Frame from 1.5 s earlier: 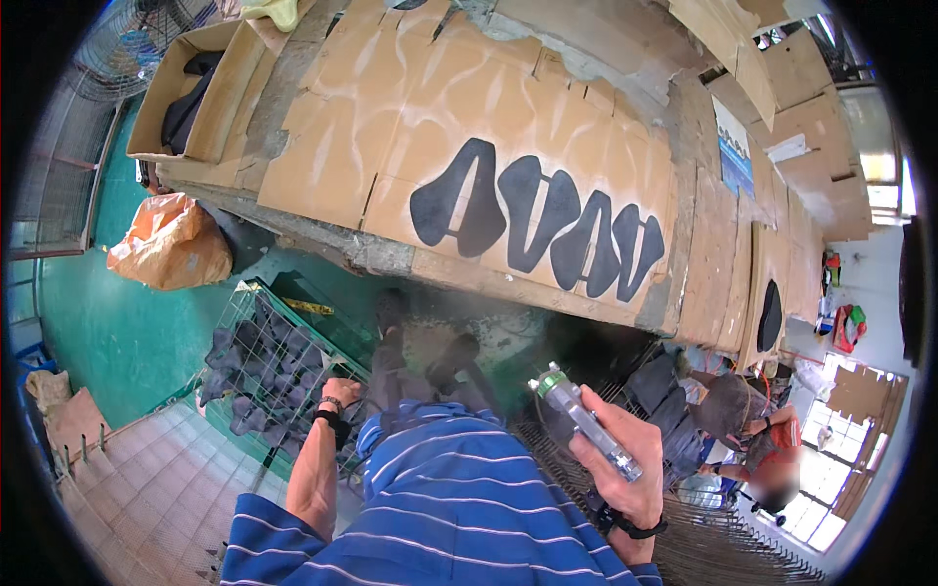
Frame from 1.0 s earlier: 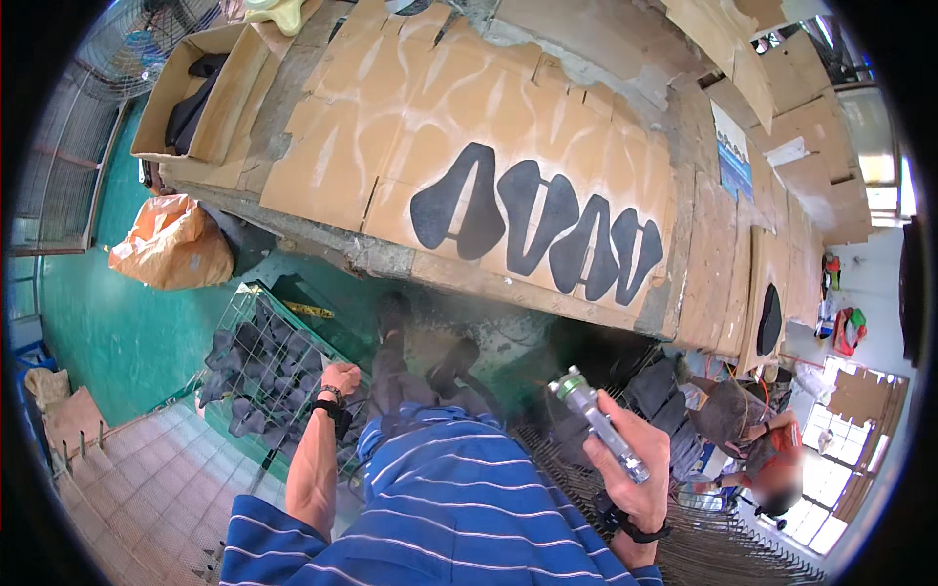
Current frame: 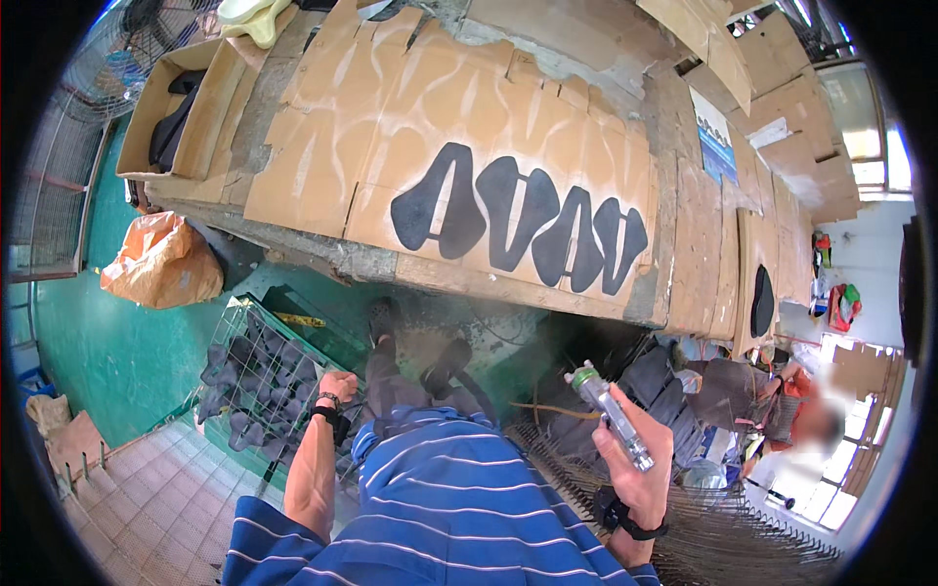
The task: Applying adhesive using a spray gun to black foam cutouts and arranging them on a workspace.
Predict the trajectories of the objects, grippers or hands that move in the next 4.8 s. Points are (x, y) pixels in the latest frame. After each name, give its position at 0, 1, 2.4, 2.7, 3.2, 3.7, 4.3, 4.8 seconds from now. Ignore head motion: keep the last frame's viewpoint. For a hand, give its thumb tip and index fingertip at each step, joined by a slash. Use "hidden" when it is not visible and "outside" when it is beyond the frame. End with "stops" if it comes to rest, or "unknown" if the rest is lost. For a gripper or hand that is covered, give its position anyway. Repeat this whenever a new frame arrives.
silver spray gun with green collar: (610, 415) (620, 420) (593, 428) (588, 436) (588, 422) (571, 424) (597, 437) (600, 434)
left hand: (354, 376)/(356, 377) (354, 376)/(358, 377) (349, 376)/(352, 380) (345, 369)/(348, 372) (325, 346)/(330, 347) (334, 369)/(337, 374) (327, 348)/(328, 350) (316, 343)/(322, 344)
right hand: (592, 440)/(607, 394) (601, 443)/(623, 395) (582, 451)/(597, 400) (581, 455)/(602, 401) (567, 447)/(596, 393) (570, 451)/(577, 391) (593, 459)/(604, 409) (580, 453)/(609, 406)

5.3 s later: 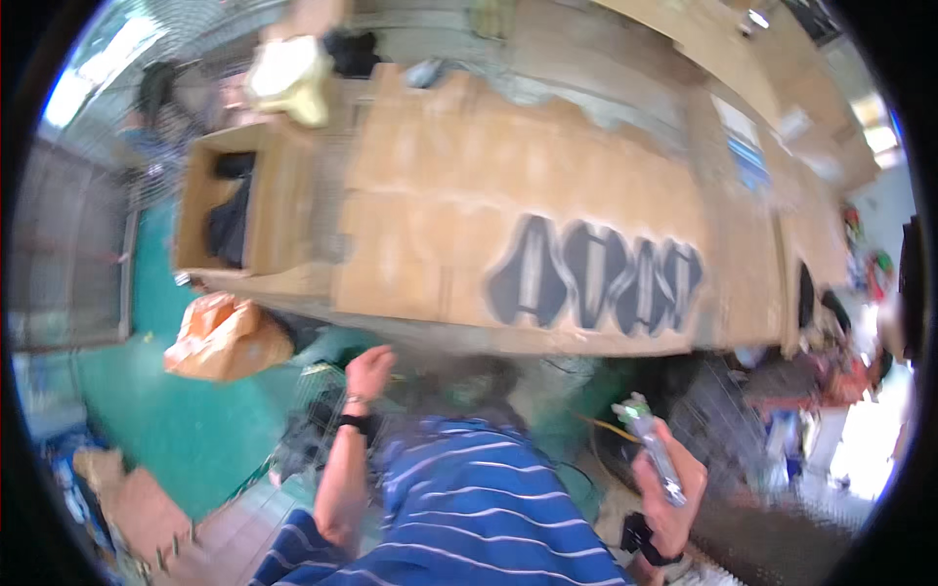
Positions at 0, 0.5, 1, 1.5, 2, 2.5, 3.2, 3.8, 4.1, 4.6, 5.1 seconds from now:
silver spray gun with green collar: (651, 447) (593, 428) (581, 401) (591, 393) (588, 399) (590, 400) (611, 392) (604, 390) (603, 389) (599, 394) (589, 387)
black saddle-shaped foam cutout: (230, 223) (250, 207) (257, 204) (230, 211) (384, 296) (443, 311) (477, 263) (474, 248) stops
left hand: (388, 354)/(388, 347) (261, 234)/(256, 228) (251, 235)/(250, 232) (211, 211)/(221, 206) (386, 299)/(405, 291) (442, 303)/(447, 292) (495, 237)/(502, 227) (443, 232)/(432, 215) (448, 229)/(436, 212) (450, 251)/(425, 223) (468, 301)/(467, 318)
right hand: (637, 468)/(657, 426) (577, 444)/(590, 412) (573, 414)/(580, 379) (578, 410)/(590, 372) (578, 414)/(587, 372) (582, 411)/(591, 370) (602, 405)/(613, 367) (594, 404)/(605, 362) (596, 403)/(603, 363) (590, 408)/(600, 368) (583, 403)/(590, 361)

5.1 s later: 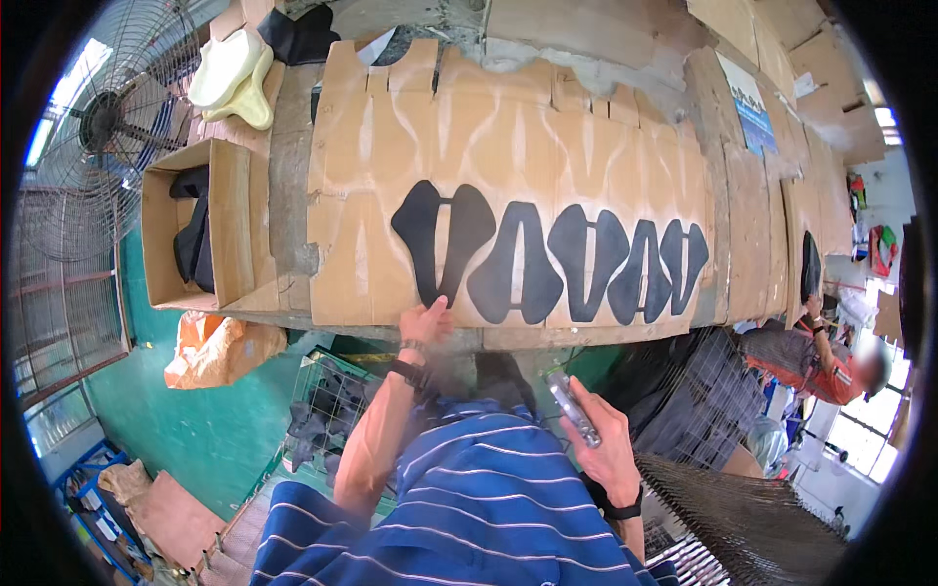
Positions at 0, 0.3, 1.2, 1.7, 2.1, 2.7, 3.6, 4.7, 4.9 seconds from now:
silver spray gun with green collar: (572, 407) (571, 413) (552, 444) (535, 493) (559, 500) (590, 494) (592, 512) stops
left hand: (443, 297)/(444, 314) (445, 303)/(446, 316) (434, 312)/(430, 297) (451, 294)/(460, 265) (449, 293)/(458, 265) (447, 291)/(457, 264) (445, 289)/(456, 263) (434, 281)/(446, 256) (436, 276)/(442, 266)
right hand: (566, 423)/(573, 380) (562, 428)/(571, 384) (545, 460)/(556, 417) (531, 515)/(539, 464) (556, 513)/(566, 470) (579, 512)/(595, 470) (582, 525)/(601, 485) (572, 523)/(602, 483) (572, 523)/(603, 485)

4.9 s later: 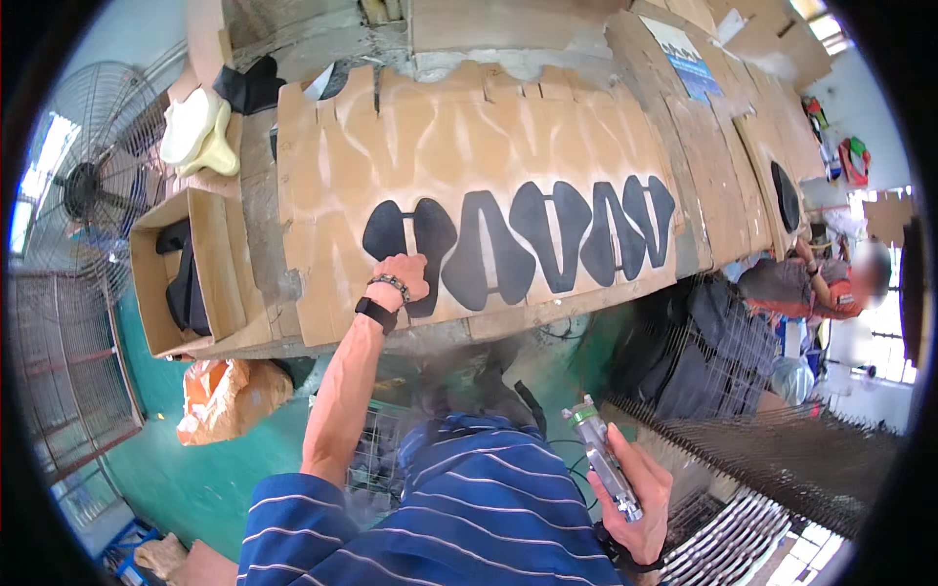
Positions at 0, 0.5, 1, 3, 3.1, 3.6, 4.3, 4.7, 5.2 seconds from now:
silver spray gun with green collar: (604, 459) (602, 455) (602, 439) (579, 433) (571, 456) (571, 472) (592, 428) (596, 443) (592, 452)
left hand: (413, 279)/(418, 270) (420, 209)/(420, 203) (421, 212)/(418, 205) (399, 418)/(397, 416) (399, 416)/(394, 411) (397, 414)/(393, 410) (401, 418)/(401, 418) (401, 417)/(402, 413) (401, 413)/(398, 407)
right hand: (590, 479)/(610, 428) (589, 473)/(610, 425) (591, 459)/(610, 407) (580, 459)/(573, 400) (592, 476)/(566, 416) (596, 500)/(567, 437) (587, 450)/(591, 397) (601, 462)/(601, 409) (589, 477)/(589, 425)

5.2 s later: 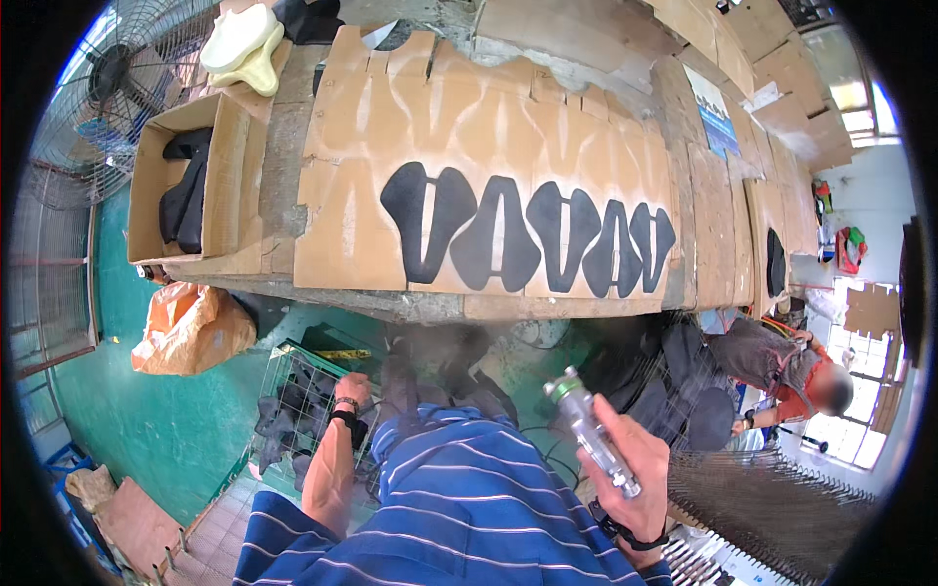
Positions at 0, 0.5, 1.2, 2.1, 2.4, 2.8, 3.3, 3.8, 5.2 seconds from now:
silver spray gun with green collar: (592, 432) (602, 423) (612, 419) (569, 453) (571, 428) (565, 415) (566, 438) (595, 425) (570, 407)
left hand: (367, 382)/(365, 376) (371, 377)/(370, 373) (370, 377)/(371, 374) (369, 383)/(370, 377) (373, 379)/(372, 373) (370, 379)/(368, 374) (367, 374)/(367, 372) (352, 318)/(352, 301) (352, 321)/(353, 303)
right hand: (584, 459)/(595, 403) (594, 449)/(606, 395) (601, 441)/(621, 381) (588, 494)/(568, 416) (580, 462)/(569, 389) (563, 441)/(561, 376) (586, 472)/(563, 398) (599, 457)/(592, 394) (559, 436)/(573, 374)

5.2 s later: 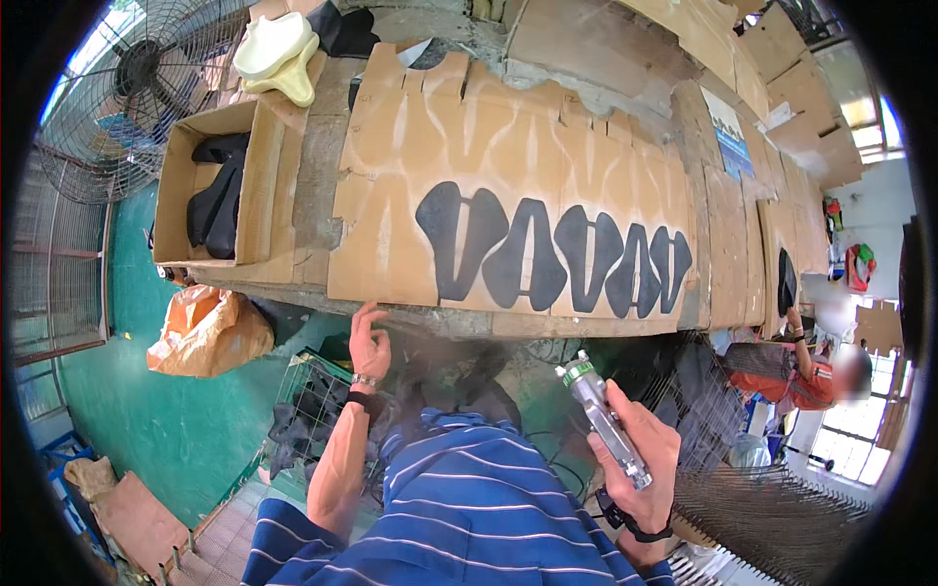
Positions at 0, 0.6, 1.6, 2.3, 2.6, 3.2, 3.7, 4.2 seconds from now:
silver spray gun with green collar: (604, 419) hidden (622, 451) (641, 428) (630, 442) (544, 418) (499, 404) (500, 374)
black saddle-shaped foam cutout: (214, 208) (214, 208) (214, 208) (214, 208) (214, 208) (214, 208) (228, 194) (200, 193)
left hand: (382, 333)/(385, 315) (566, 453)/(592, 441) (402, 399)/(396, 385) (369, 429)/(366, 426) (361, 392)/(356, 385) (234, 225)/(230, 220) (240, 228)/(232, 220) (184, 184)/(197, 188)
right hand: (593, 445)/(609, 388) (539, 438)/(539, 385) (617, 463)/(630, 422) (630, 449)/(648, 410) (620, 454)/(635, 416) (530, 432)/(544, 389) (480, 418)/(496, 376) (488, 385)/(499, 343)

